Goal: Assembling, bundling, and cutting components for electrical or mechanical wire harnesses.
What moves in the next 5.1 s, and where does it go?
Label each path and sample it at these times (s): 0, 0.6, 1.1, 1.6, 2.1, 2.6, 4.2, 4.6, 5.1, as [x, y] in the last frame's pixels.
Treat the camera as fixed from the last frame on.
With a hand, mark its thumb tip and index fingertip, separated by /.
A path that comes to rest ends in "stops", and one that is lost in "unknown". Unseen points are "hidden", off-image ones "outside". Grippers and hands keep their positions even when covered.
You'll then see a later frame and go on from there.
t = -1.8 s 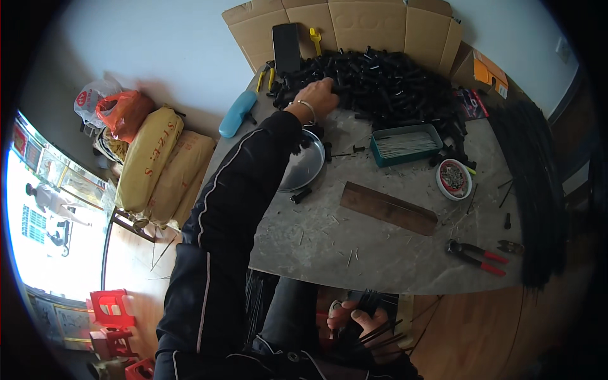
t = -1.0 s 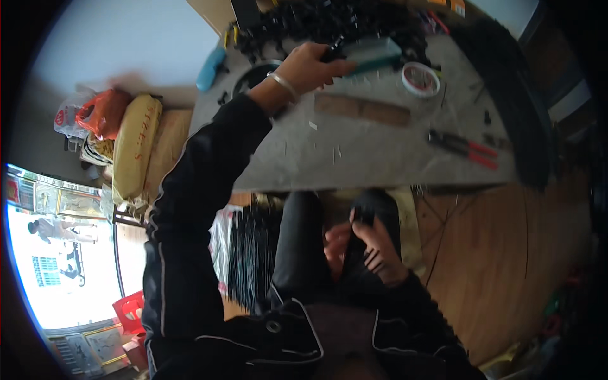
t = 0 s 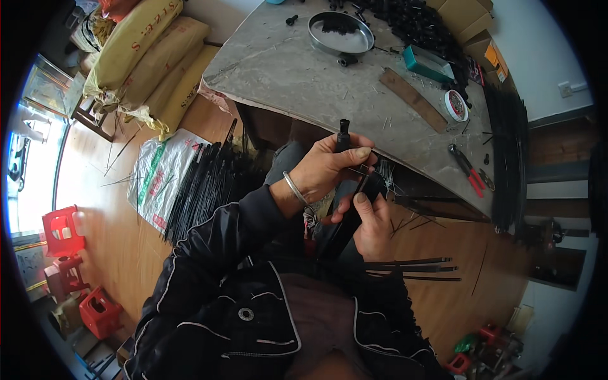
black plastic tubular runner: [343, 137] [342, 135] [342, 134] [335, 133] [342, 151] [341, 162] [378, 124] [393, 152] [388, 152]
left hand: [362, 151]/[369, 146] [363, 149]/[364, 145] [365, 149]/[366, 146] [361, 149]/[361, 146] [366, 165]/[360, 160] [363, 181]/[363, 166] [377, 121]/[380, 153] [407, 156]/[401, 157] [396, 160]/[401, 151]
right hand: [361, 193]/[351, 188] [359, 190]/[349, 187] [358, 188]/[350, 184] [359, 191]/[354, 184] [361, 191]/[356, 181] [354, 198]/[351, 194] [360, 200]/[362, 179] [370, 195]/[369, 185] [363, 192]/[362, 185]

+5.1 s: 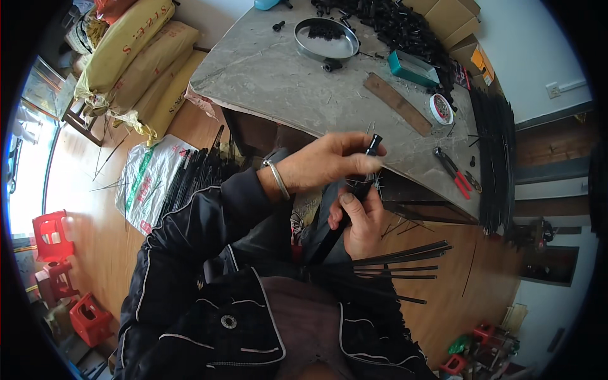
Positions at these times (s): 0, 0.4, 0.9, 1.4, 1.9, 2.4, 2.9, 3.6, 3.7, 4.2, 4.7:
black plastic tubular runner: [371, 154] [366, 152] [367, 155] [365, 155] [366, 157] [362, 155] [355, 161] [365, 174] [363, 173] [360, 167] [372, 176]
bundle of black metal ribs: [339, 226] [337, 226] [338, 226] [337, 226] [336, 227] [337, 225] [344, 228] [342, 231] [344, 232] [335, 232] [344, 238]
left hand: [378, 161]/[384, 153] [369, 159]/[381, 151] [366, 159]/[377, 153] [365, 154]/[378, 152] [365, 157]/[378, 154] [361, 151]/[371, 150] [349, 196]/[350, 176] [355, 207]/[364, 186] [352, 202]/[360, 185] [345, 197]/[358, 178] [360, 213]/[369, 187]
right hand: [346, 195]/[345, 187] [347, 194]/[346, 187] [348, 194]/[346, 189] [349, 195]/[346, 188] [350, 195]/[348, 188] [349, 193]/[344, 187] [341, 205]/[341, 195] [348, 208]/[341, 201] [350, 210]/[345, 196] [342, 211]/[339, 207] [359, 217]/[354, 177]

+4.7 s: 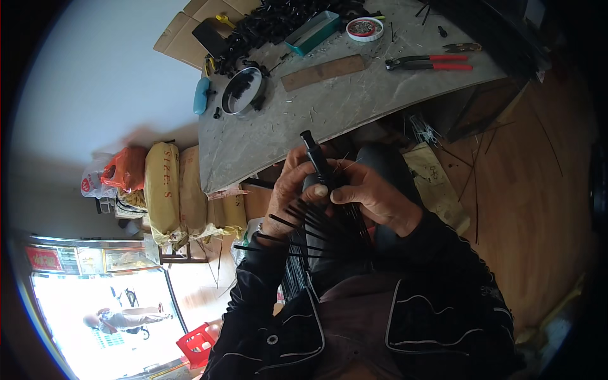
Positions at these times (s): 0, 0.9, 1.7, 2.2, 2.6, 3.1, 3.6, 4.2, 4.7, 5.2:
black plastic tubular runner: [317, 158] [306, 144] [302, 149] [301, 152] [309, 151] [308, 142] [307, 143] [305, 140] stops
bundle of black metal ribs: [337, 220] [312, 197] [310, 196] [311, 196] [315, 194] [317, 190] [317, 193] [317, 188] stops
left hand: [330, 193]/[330, 165] [315, 169]/[305, 154] [310, 174]/[306, 160] [315, 173]/[312, 156] [316, 173]/[314, 160] [310, 164]/[318, 151] [303, 159]/[326, 153] [298, 156]/[326, 154] [297, 154]/[320, 151] [300, 154]/[321, 151]
right hand: [331, 196]/[315, 168] [314, 176]/[313, 159] [316, 183]/[321, 187] [318, 185]/[327, 189] [320, 180]/[334, 183] [318, 179]/[332, 178] [314, 181]/[317, 162] [309, 173]/[319, 157] [324, 162]/[329, 155] [334, 165]/[334, 169]

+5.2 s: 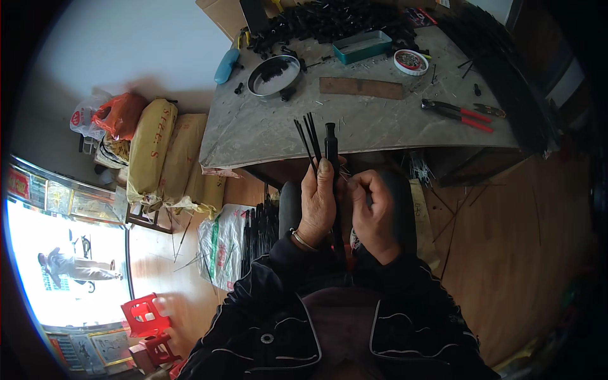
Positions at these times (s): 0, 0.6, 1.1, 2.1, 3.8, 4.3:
black plastic tubular runner: [331, 145] [341, 154] [335, 149] [343, 150] [337, 165] [337, 159]
bundle of black metal ribs: [332, 195] [339, 199] [332, 195] [336, 200] [327, 209] [327, 206]
red-handled end-cutting pliers: [456, 113] [456, 113] [451, 105] [391, 222] [385, 231] [385, 231]
left hand: [324, 159]/[341, 162] [332, 170]/[348, 166] [334, 161]/[345, 174] [336, 167]/[347, 173] [317, 177]/[347, 191] [319, 172]/[348, 188]
right hand: [352, 180]/[350, 183] [414, 133]/[416, 132] [458, 116]/[464, 116] [397, 235]/[394, 225] [384, 244]/[376, 260] [381, 243]/[387, 262]

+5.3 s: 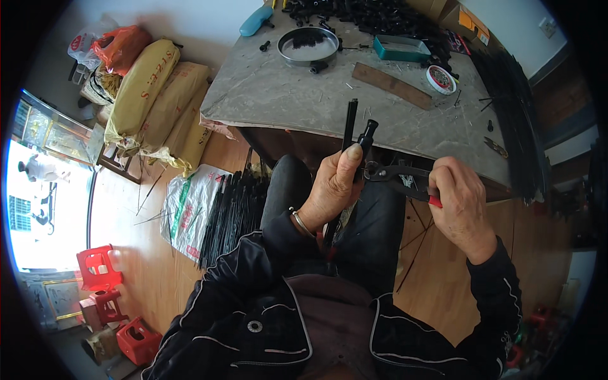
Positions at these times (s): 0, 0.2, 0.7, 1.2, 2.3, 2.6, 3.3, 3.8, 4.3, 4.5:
black plastic tubular runner: [366, 141] [370, 148] [352, 136] [351, 135] [350, 145] [353, 150] [359, 156] [373, 158] [380, 153] [377, 148]
bundle of black metal ribs: [342, 180] [344, 184] [336, 181] [336, 177] [339, 185] [340, 189] [343, 192] [347, 196] [353, 184] [349, 180]
red-handled end-cutting pliers: [413, 184] [406, 196] [398, 185] [389, 202] [386, 224] [394, 214] [388, 235] [397, 225] [388, 235] [388, 231]
left hand: [354, 143]/[363, 173] [351, 145]/[368, 182] [351, 150]/[359, 164] [364, 151]/[357, 162] [333, 146]/[357, 168] [344, 157]/[360, 174] [358, 167]/[364, 179] [372, 172]/[374, 185] [374, 157]/[382, 189] [369, 150]/[379, 184]
right hand: [438, 186]/[441, 185] [418, 199]/[424, 196] [416, 200]/[420, 178] [397, 216]/[406, 203] [397, 242]/[390, 242] [400, 235]/[403, 209] [406, 244]/[391, 258] [400, 249]/[394, 241] [390, 246]/[367, 236] [387, 243]/[371, 247]

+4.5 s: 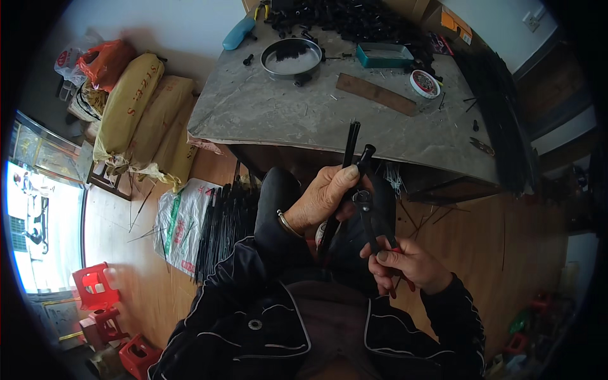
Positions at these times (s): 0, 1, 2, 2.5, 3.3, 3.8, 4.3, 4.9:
black plastic tubular runner: [364, 161] [343, 136] [352, 141] [365, 142] [327, 141] [342, 158] [345, 155] [338, 149]
bundle of black metal ribs: [338, 195] [330, 178] [337, 179] [341, 182] [319, 185] [330, 201] [330, 198] [325, 195]
red-handled end-cutting pliers: [378, 239] [427, 78] [435, 71] [429, 72] [390, 140] [380, 162] [378, 159] [371, 172]
left hand: [356, 165]/[367, 195] [337, 136]/[350, 162] [346, 143]/[358, 168] [359, 150]/[367, 170] [322, 147]/[344, 157] [339, 170]/[352, 167] [339, 165]/[354, 174] [333, 160]/[351, 161]
right hand: [379, 251]/[363, 255] [426, 84]/[432, 84] [434, 80]/[437, 83] [428, 82]/[434, 79] [373, 133]/[367, 144] [359, 155]/[350, 165] [359, 155]/[355, 161] [351, 173]/[341, 169]

